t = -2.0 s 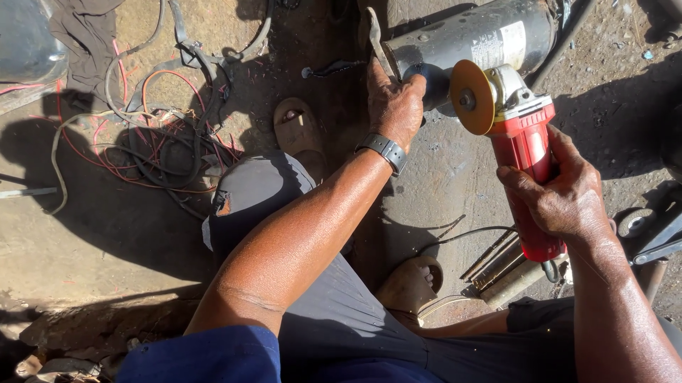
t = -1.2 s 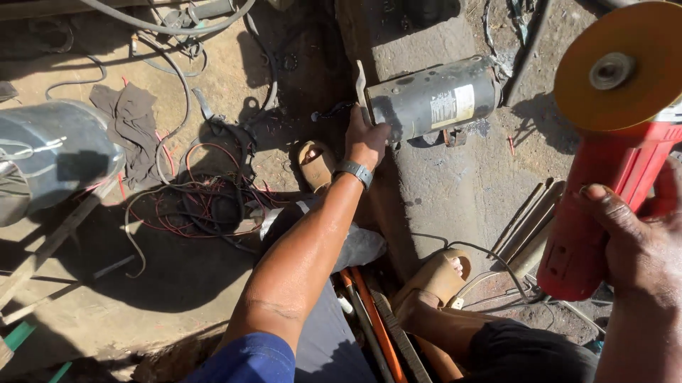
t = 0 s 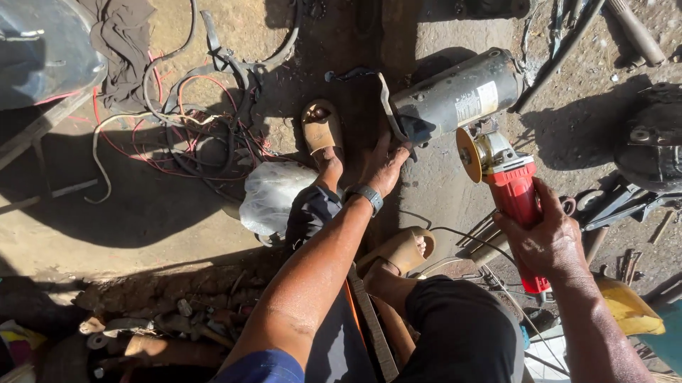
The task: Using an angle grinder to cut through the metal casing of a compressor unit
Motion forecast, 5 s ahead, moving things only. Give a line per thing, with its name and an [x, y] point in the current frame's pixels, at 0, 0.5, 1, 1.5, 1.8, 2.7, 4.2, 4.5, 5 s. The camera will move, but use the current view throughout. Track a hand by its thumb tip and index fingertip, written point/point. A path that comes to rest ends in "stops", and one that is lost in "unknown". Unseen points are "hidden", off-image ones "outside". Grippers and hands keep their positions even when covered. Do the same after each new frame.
left hand: [408, 144]/[404, 128] [340, 267]/[329, 241] [335, 271]/[322, 249] [342, 272]/[327, 245] stops
right hand: [501, 218]/[533, 180] [500, 227]/[534, 189] [488, 206]/[519, 171] [489, 200]/[515, 163] [488, 199]/[512, 163] [486, 184]/[510, 147] [481, 153]/[500, 121] [485, 162]/[504, 129] [482, 167]/[501, 141]

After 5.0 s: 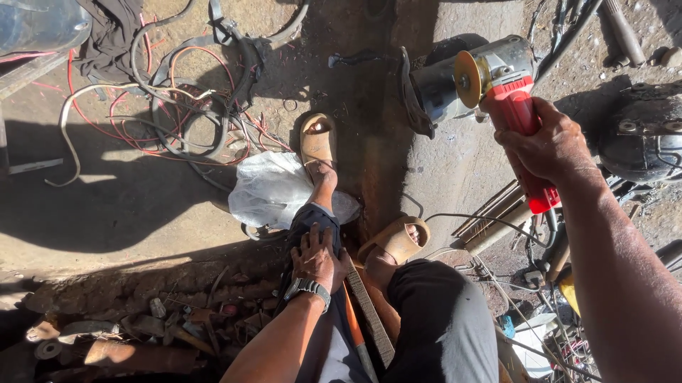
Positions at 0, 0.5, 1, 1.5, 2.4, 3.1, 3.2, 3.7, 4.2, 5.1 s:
right hand: [502, 136]/[517, 114] [496, 102]/[509, 83] [503, 170]/[520, 140] [503, 139]/[517, 113] [504, 163]/[521, 133] [502, 176]/[516, 150] [503, 174]/[517, 147] [503, 168]/[522, 136] [501, 139]/[519, 107] [502, 165]/[524, 136]

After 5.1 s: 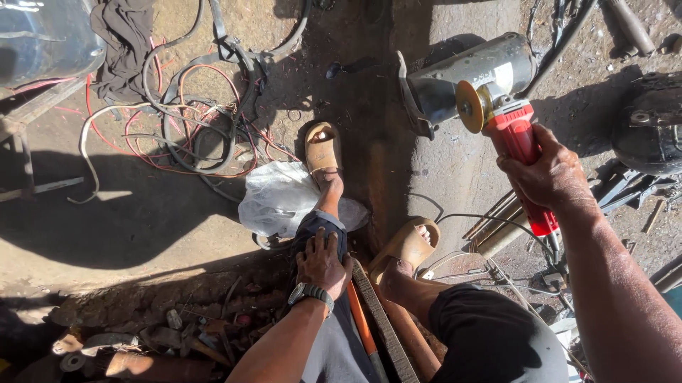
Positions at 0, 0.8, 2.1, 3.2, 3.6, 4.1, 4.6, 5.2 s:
right hand: [503, 162]/[524, 132] [503, 159]/[522, 130] [501, 152]/[517, 123] [500, 138]/[517, 109] [496, 133]/[509, 108] [498, 143]/[516, 119] [500, 148]/[518, 117] [499, 143]/[513, 120]

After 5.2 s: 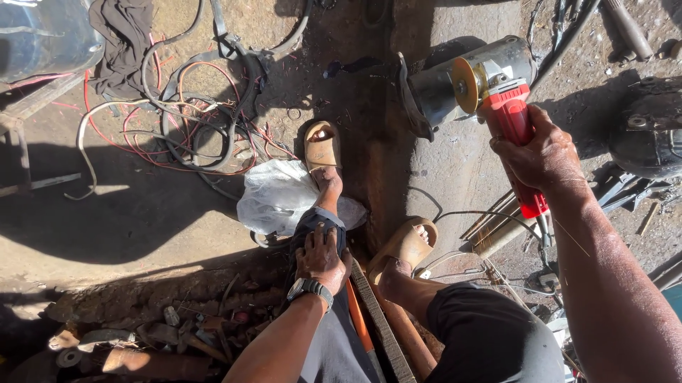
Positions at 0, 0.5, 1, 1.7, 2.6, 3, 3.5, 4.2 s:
left hand: [345, 253]/[333, 231] [345, 253]/[332, 231] [344, 253]/[332, 231] [345, 252]/[331, 229] [412, 152]/[400, 137] [431, 125]/[414, 125] [429, 127]/[425, 130] [430, 127]/[425, 132]
right hand: [498, 145]/[513, 122] [496, 143]/[514, 117] [496, 142]/[511, 120] [500, 157]/[520, 123] [495, 172]/[523, 141] [495, 168]/[521, 134] [490, 156]/[512, 125] [492, 174]/[518, 138]

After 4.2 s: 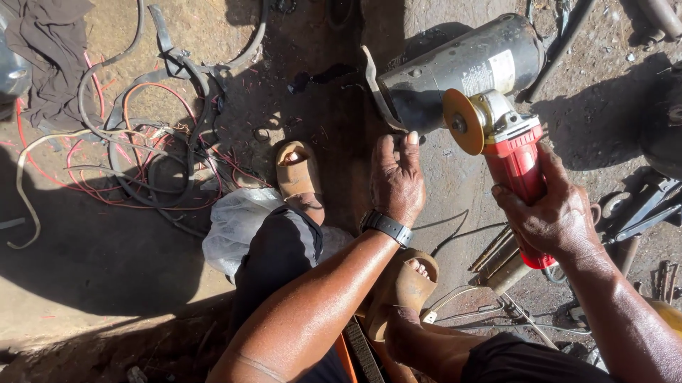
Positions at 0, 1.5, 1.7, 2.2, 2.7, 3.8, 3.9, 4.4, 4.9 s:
left hand: [412, 138]/[408, 145] [410, 138]/[409, 146] [411, 138]/[409, 144] [410, 138]/[410, 146] [410, 137]/[409, 145] [420, 118]/[400, 117] [420, 121]/[400, 116] stops
right hand: [502, 193]/[532, 144] [499, 193]/[530, 145] [495, 179]/[521, 132] [498, 194]/[531, 141] [497, 200]/[530, 154] [494, 193]/[525, 147] [493, 194]/[524, 148] [495, 192]/[523, 143] [495, 185]/[523, 134]

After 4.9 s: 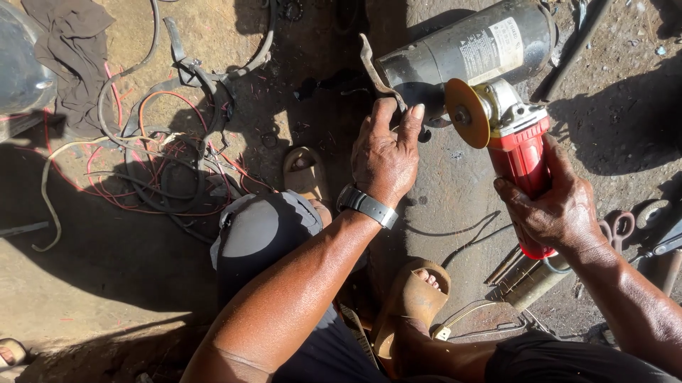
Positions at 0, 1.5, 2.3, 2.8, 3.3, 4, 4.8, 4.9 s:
left hand: [419, 111]/[403, 109] [420, 113]/[404, 112] [419, 111]/[404, 111] [417, 111]/[405, 112] [418, 133]/[405, 129] [404, 117]/[404, 131] [407, 123]/[411, 132] [409, 124]/[413, 129]
right hand: [505, 185]/[535, 130] [505, 176]/[537, 116] [505, 178]/[532, 117] [501, 174]/[532, 116] [501, 193]/[528, 137] [518, 229]/[539, 187] [509, 212]/[527, 171] [509, 211]/[527, 170]

